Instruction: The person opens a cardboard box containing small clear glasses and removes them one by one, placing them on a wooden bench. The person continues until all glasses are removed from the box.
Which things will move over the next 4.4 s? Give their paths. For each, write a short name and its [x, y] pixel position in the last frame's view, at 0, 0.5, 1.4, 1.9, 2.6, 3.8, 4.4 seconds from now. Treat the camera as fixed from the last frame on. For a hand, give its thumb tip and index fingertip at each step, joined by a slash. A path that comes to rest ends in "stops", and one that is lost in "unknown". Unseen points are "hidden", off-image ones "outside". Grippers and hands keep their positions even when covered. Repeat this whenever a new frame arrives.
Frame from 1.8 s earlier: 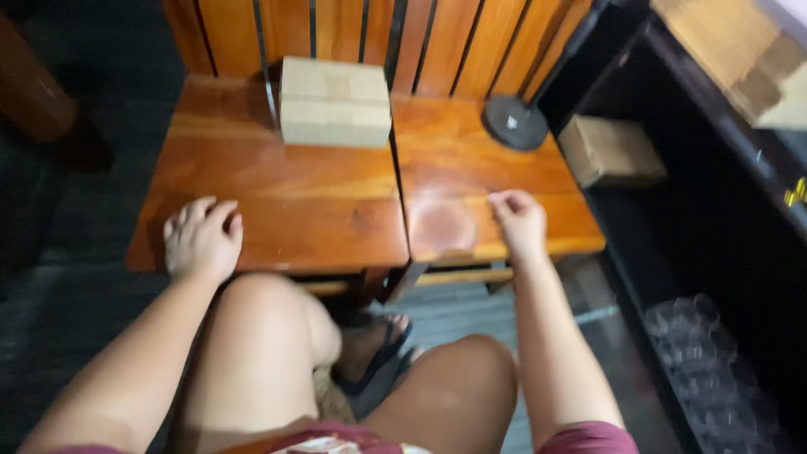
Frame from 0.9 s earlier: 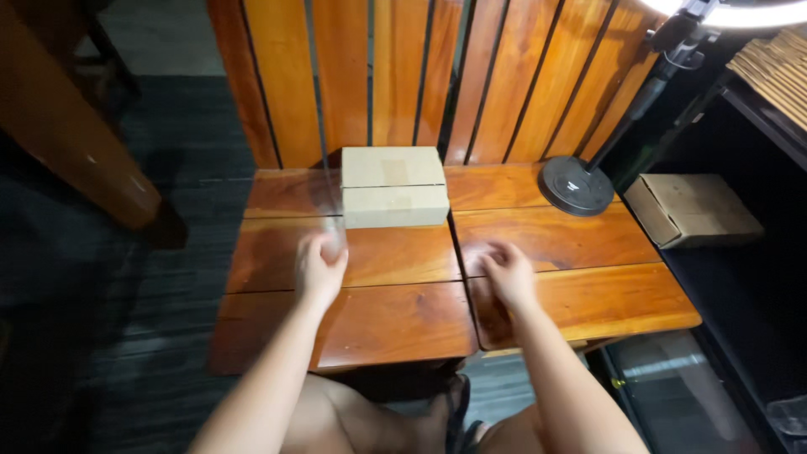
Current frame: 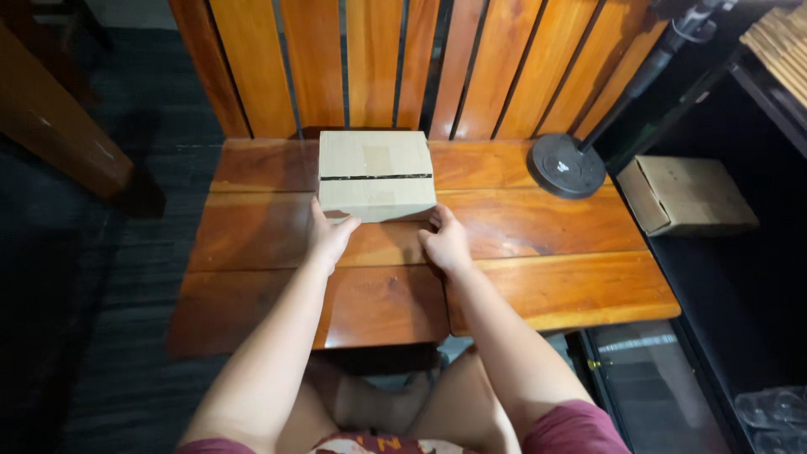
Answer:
cardboard box with dividers: [376, 175] [388, 246] [387, 283] [388, 281] [387, 276] [386, 285] [386, 283]
left hand: [360, 219]/[316, 195] [369, 305]/[322, 266] [364, 354]/[316, 317] [356, 316]/[321, 282] [344, 170]/[356, 194] [326, 322]/[318, 305] [308, 318]/[319, 303]
right hand: [423, 235]/[431, 205] [445, 311]/[448, 282] [450, 332]/[457, 322] [446, 330]/[464, 302] [452, 332]/[462, 309] [454, 316]/[461, 298] [470, 304]/[460, 296]

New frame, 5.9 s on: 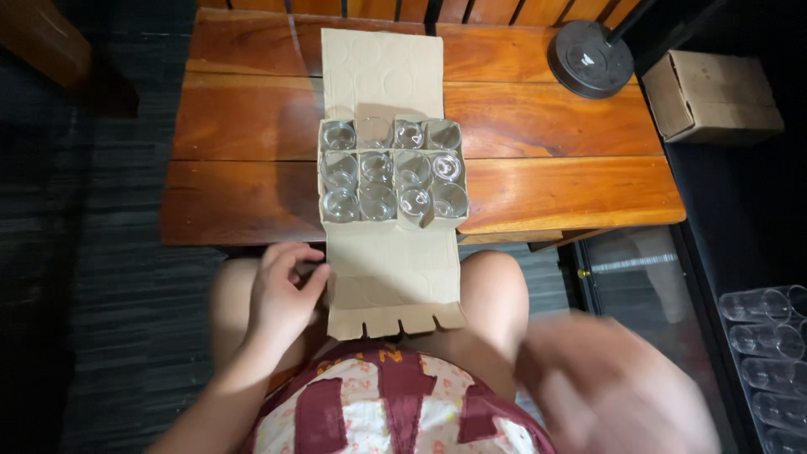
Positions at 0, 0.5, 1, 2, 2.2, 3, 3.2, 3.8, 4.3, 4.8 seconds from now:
small clear glass: [450, 202] [450, 202] [450, 202] [450, 200] [450, 200] [451, 200] [453, 195] [479, 189] [553, 197] [625, 162]
left hand: [324, 268]/[322, 259] [356, 277]/[358, 273] [365, 278]/[366, 274] [438, 217]/[434, 190] [440, 220]/[434, 189] [443, 218]/[436, 185] [445, 213]/[438, 180] [478, 208]/[470, 166] [550, 215]/[548, 173] [617, 180]/[616, 144]

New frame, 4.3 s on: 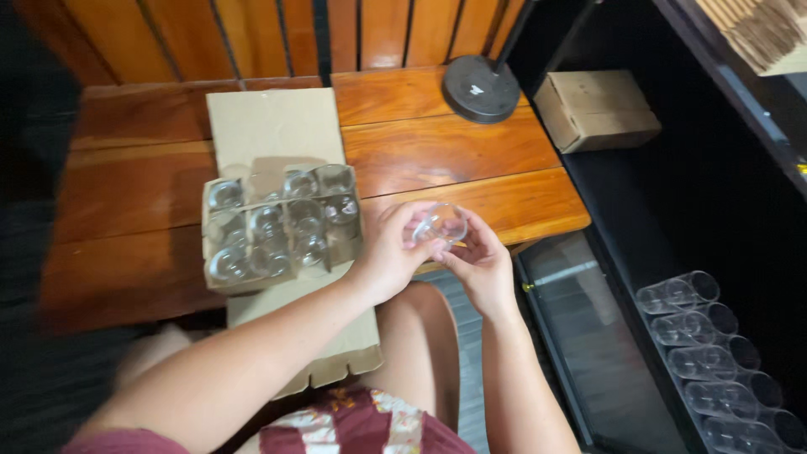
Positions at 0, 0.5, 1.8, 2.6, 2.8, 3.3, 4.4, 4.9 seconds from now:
small clear glass: [438, 227] [511, 182] [532, 123] stops
left hand: [441, 245]/[432, 205] [512, 199]/[506, 166] [522, 138]/[502, 116] [302, 249]/[297, 224] [301, 272]/[296, 242] [309, 266]/[302, 238] stops
right hand: [431, 256]/[457, 209] [497, 198]/[534, 170] [522, 150]/[554, 135] [401, 243]/[406, 234] [359, 259]/[364, 241] [315, 271]/[322, 234] stops

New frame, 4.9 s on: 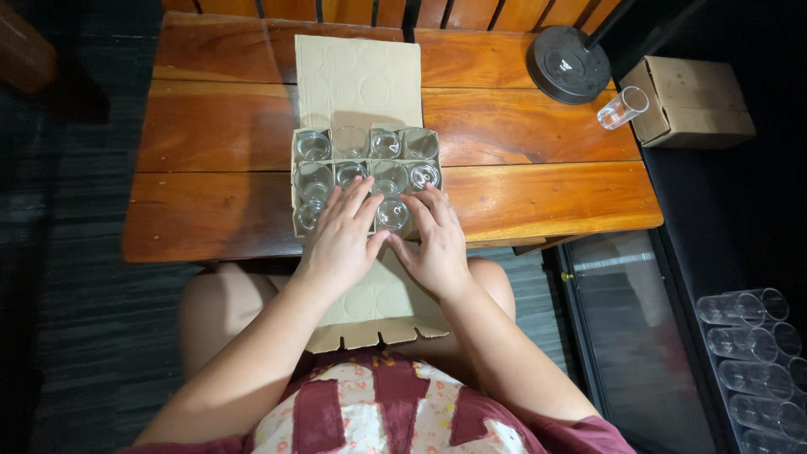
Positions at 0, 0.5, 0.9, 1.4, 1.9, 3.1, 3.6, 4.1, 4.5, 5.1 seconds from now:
small clear glass: [391, 216] [391, 216] [391, 216] [393, 216] [402, 222] [502, 201] [574, 162] [590, 124] [592, 110] [593, 106]
left hand: [386, 231]/[380, 200] [386, 231]/[380, 200] [387, 231]/[381, 200] [390, 232]/[382, 200] [397, 239]/[390, 203] [506, 223]/[481, 186] [581, 180]/[568, 143] [586, 139]/[580, 105] [589, 126]/[585, 94] [585, 124]/[576, 97]
right hand: [388, 235]/[402, 197] [387, 236]/[402, 198] [387, 236]/[403, 198] [390, 236]/[402, 199] [394, 237]/[412, 202] [487, 229]/[533, 209] [560, 176]/[592, 166] [580, 134]/[602, 125] [585, 121]/[603, 114] [581, 118]/[607, 114]

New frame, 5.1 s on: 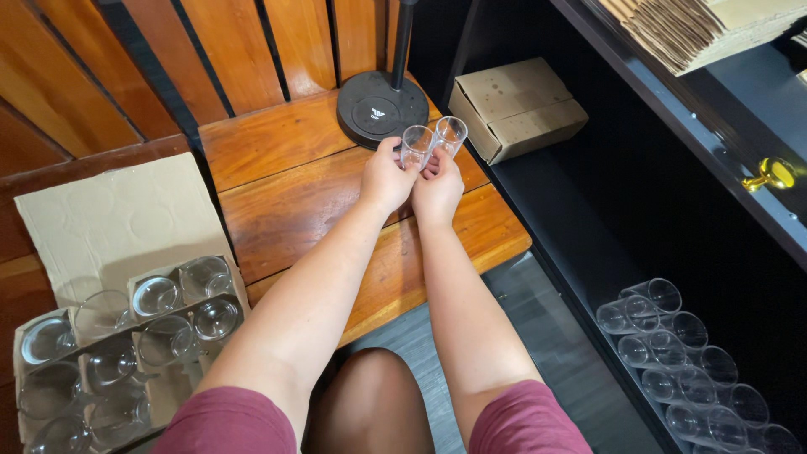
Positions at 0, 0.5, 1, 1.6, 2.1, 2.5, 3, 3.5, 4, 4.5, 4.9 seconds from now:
left hand: [418, 167]/[401, 140] [418, 166]/[401, 147] [412, 221]/[394, 194] [202, 439]/[202, 422] [87, 444]/[70, 417] [104, 444]/[90, 403] [114, 432]/[95, 391] [116, 425]/[103, 388] [119, 427]/[108, 385] [114, 431]/[104, 388] [114, 433]/[103, 387]
right hand: [408, 164]/[434, 150] [407, 163]/[430, 150] [413, 218]/[427, 203] [312, 344]/[316, 334] [168, 416]/[153, 409] [138, 432]/[124, 389] [137, 422]/[132, 376] [162, 408]/[153, 367] [152, 419]/[152, 367] [150, 423]/[152, 365] [158, 419]/[154, 365]

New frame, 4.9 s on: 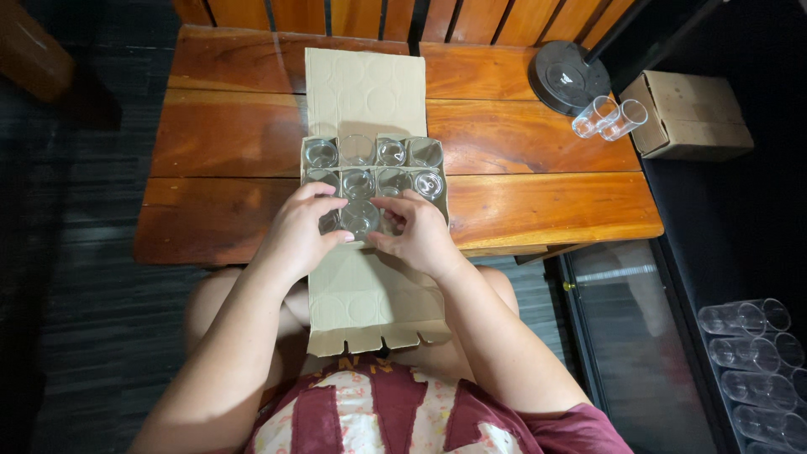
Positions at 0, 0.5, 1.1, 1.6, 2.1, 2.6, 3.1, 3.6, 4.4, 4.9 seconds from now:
small clear glass: [359, 218] [359, 218] [359, 217] [368, 203] [405, 191] [471, 181] [541, 163] [564, 128] [574, 112] [576, 110]
left hand: [345, 237]/[345, 204] [346, 238]/[345, 204] [345, 237]/[343, 203] [354, 222]/[355, 182] [403, 205]/[391, 163] [470, 201]/[459, 155] [536, 186]/[534, 146] [559, 147]/[552, 116] [569, 127]/[560, 104] [572, 125]/[563, 102]
right hand: [372, 241]/[377, 204] [370, 240]/[376, 204] [363, 244]/[373, 204] [368, 228]/[380, 187] [390, 220]/[421, 163] [450, 207]/[492, 162] [520, 178]/[555, 159] [550, 143]/[576, 132] [567, 126]/[587, 117] [563, 128]/[591, 115]

